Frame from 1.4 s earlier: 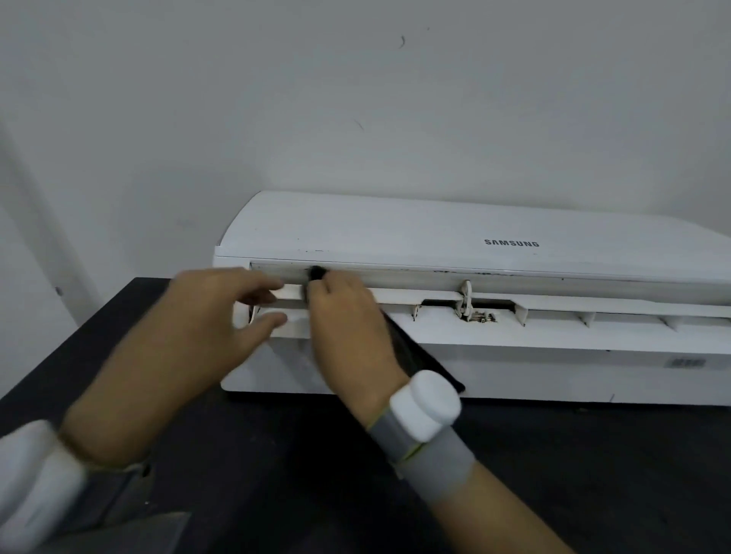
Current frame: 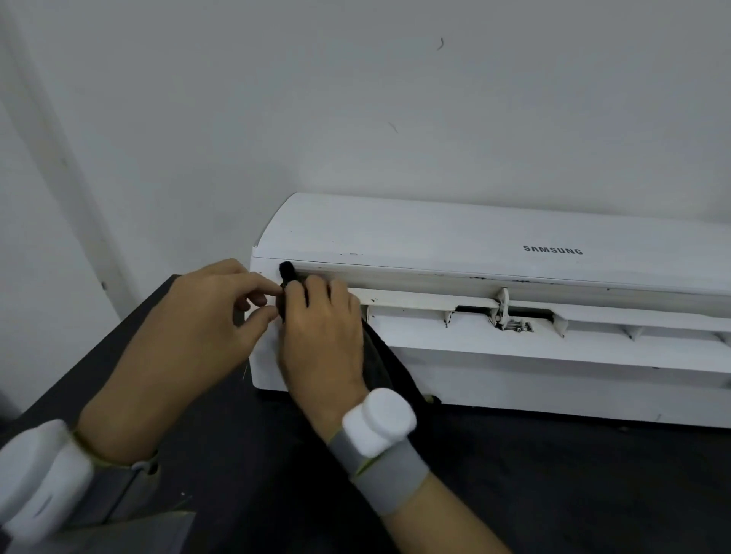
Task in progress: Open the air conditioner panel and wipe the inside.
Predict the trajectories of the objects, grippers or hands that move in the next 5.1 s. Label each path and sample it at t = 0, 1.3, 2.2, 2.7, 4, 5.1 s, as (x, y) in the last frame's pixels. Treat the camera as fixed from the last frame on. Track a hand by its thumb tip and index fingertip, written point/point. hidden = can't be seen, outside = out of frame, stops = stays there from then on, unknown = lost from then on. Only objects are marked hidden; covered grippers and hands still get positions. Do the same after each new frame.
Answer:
dark grey and yellow cleaning cloth: (375, 356) (362, 346) (450, 429) (474, 419) (454, 393) (500, 405)
left hand: (271, 315)/(286, 296) (278, 326)/(279, 316) (467, 368)/(468, 371) (479, 336)/(483, 340) (397, 353)/(429, 338) (406, 337)/(433, 332)
right hand: (303, 314)/(294, 306) (350, 336)/(339, 315) (484, 374)/(509, 356) (493, 388)/(523, 351) (430, 375)/(469, 340) (515, 354)/(493, 342)

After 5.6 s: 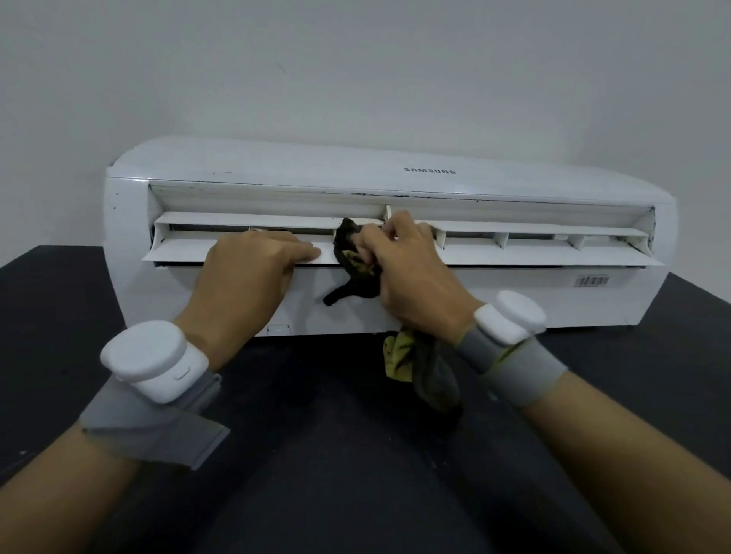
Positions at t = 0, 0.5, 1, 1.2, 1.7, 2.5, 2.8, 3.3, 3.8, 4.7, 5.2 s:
dark grey and yellow cleaning cloth: (391, 314) (334, 304) (370, 293) (374, 292) (349, 295) (297, 292) (285, 301) (291, 307) (297, 301) (200, 328) (217, 344)
left hand: (288, 263)/(315, 253) (281, 256)/(296, 247) (263, 266)/(290, 251) (266, 266)/(289, 252) (238, 271)/(234, 244) (201, 248)/(212, 249) (210, 231)/(211, 237) (219, 241)/(224, 246) (212, 236)/(217, 242) (157, 218)/(167, 224) (117, 198)/(129, 200)
right hand: (398, 269)/(369, 256) (324, 255)/(314, 245) (300, 263)/(303, 241) (307, 256)/(308, 243) (270, 262)/(268, 242) (312, 270)/(299, 249) (293, 279)/(256, 255) (277, 264)/(257, 251) (297, 270)/(290, 242) (218, 262)/(193, 247) (203, 272)/(165, 253)

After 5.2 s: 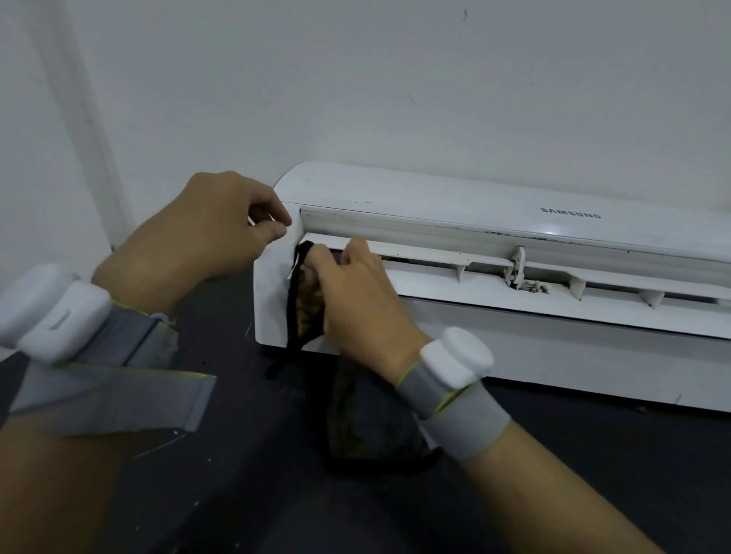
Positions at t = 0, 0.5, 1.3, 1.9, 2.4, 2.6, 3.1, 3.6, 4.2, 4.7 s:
dark grey and yellow cleaning cloth: (343, 366) (340, 364) (333, 341) (363, 292) (327, 282) (325, 284) (384, 288) (505, 320) (506, 315) (599, 346)
left hand: (280, 221)/(290, 224) (287, 223)/(296, 225) (286, 233)/(297, 236) (365, 278)/(366, 253) (301, 258)/(324, 209) (318, 255)/(334, 212) (387, 268)/(400, 230) (508, 299)/(506, 266) (516, 318)/(526, 261) (601, 354)/(626, 287)
right hand: (338, 294)/(309, 273) (334, 290)/(309, 271) (357, 304)/(353, 275) (372, 299)/(359, 271) (355, 227)/(338, 218) (330, 272)/(328, 248) (390, 289)/(397, 265) (513, 320)/(513, 295) (495, 346)/(507, 296) (599, 360)/(604, 330)

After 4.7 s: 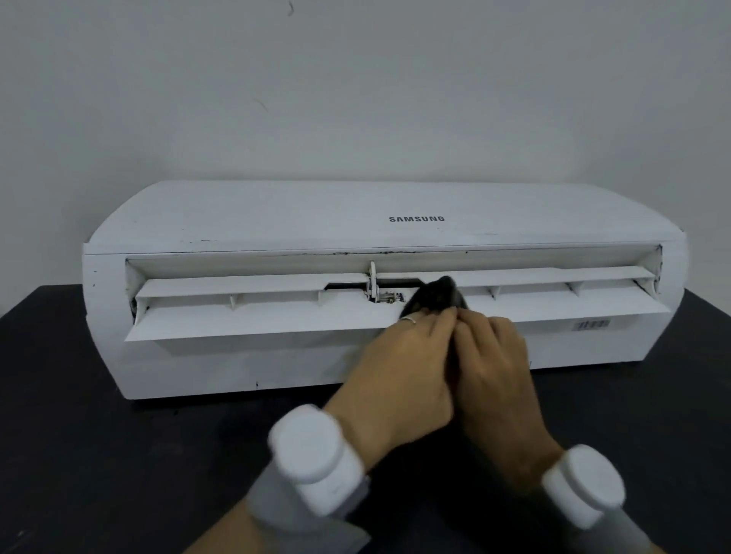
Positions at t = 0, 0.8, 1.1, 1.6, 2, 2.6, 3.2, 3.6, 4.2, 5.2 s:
dark grey and yellow cleaning cloth: (445, 348) (432, 367) (428, 347) (434, 353) (562, 356) (604, 362) (602, 360) (592, 360) (552, 332) (530, 350)
left hand: (438, 362)/(459, 293) (351, 313)/(356, 279) (363, 339)/(353, 289) (382, 340)/(352, 297) (397, 328)/(353, 299) (411, 310)/(352, 304) (412, 328)/(346, 305) (417, 326)/(348, 303) (400, 330)/(345, 302) (398, 335)/(351, 302)
right hand: (453, 356)/(453, 329) (456, 322)/(441, 298) (435, 297)/(434, 288) (435, 289)/(433, 284) (560, 272)/(565, 289) (626, 277)/(630, 266) (611, 295)/(588, 291) (609, 315)/(587, 284) (541, 310)/(558, 305) (482, 359)/(483, 313)

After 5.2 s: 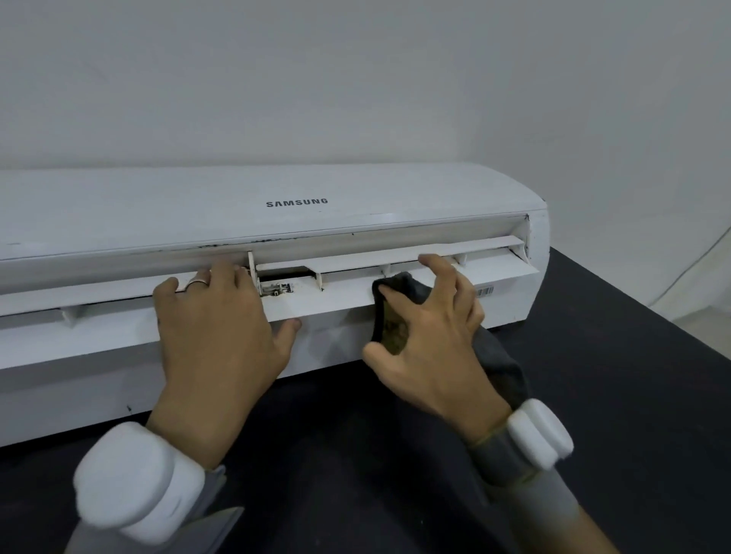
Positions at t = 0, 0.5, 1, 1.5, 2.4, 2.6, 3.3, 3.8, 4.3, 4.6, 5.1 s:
dark grey and yellow cleaning cloth: (417, 326) (415, 324) (387, 330) (380, 330) (326, 318) (351, 329) (358, 338) (343, 343) (374, 365) (367, 367) (333, 354)
left hand: (288, 328)/(231, 299) (286, 324)/(236, 285) (287, 317)/(237, 276) (288, 318)/(240, 275) (257, 308)/(240, 271) (254, 306)/(241, 268) (252, 316)/(243, 273) (263, 314)/(241, 277) (259, 312)/(242, 273) (253, 310)/(240, 269) (255, 309)/(239, 261)
right hand: (371, 341)/(375, 294) (339, 314)/(366, 287) (318, 334)/(314, 294) (329, 332)/(321, 289) (316, 319)/(316, 277) (366, 308)/(367, 279) (374, 320)/(350, 305) (369, 330)/(346, 313) (313, 334)/(300, 300) (305, 326)/(300, 286) (352, 320)/(335, 282)

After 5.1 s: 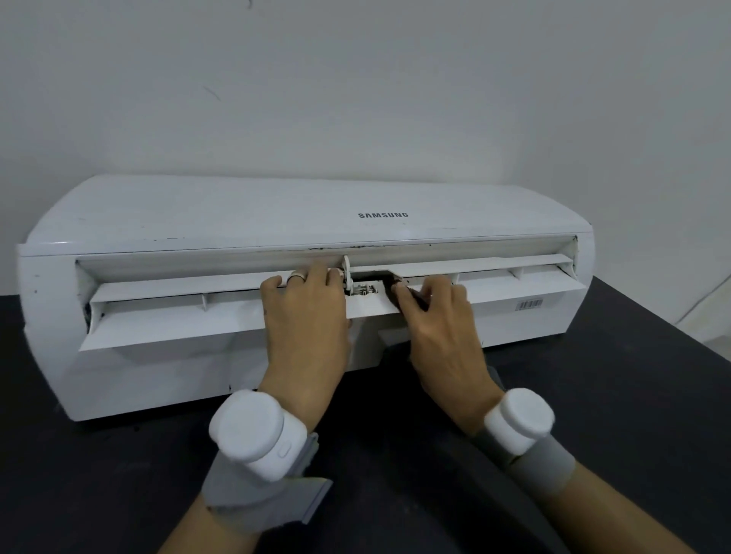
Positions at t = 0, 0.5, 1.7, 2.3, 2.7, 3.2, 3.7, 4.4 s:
dark grey and yellow cleaning cloth: (413, 348) (430, 356) (384, 327) (461, 332) (381, 326) (519, 327) (542, 321) (386, 322)
left hand: (348, 305)/(336, 263) (347, 311)/(338, 268) (315, 331)/(307, 298) (314, 333)/(307, 295) (307, 336)/(308, 292) (320, 322)/(309, 286) (309, 324)/(301, 285) (319, 330)/(313, 285)
right hand: (433, 319)/(415, 286) (419, 293)/(412, 274) (365, 253)/(366, 243) (467, 249)/(471, 242) (368, 248)/(374, 241) (550, 235)/(550, 233) (556, 240)/(554, 234) (375, 250)/(373, 244)

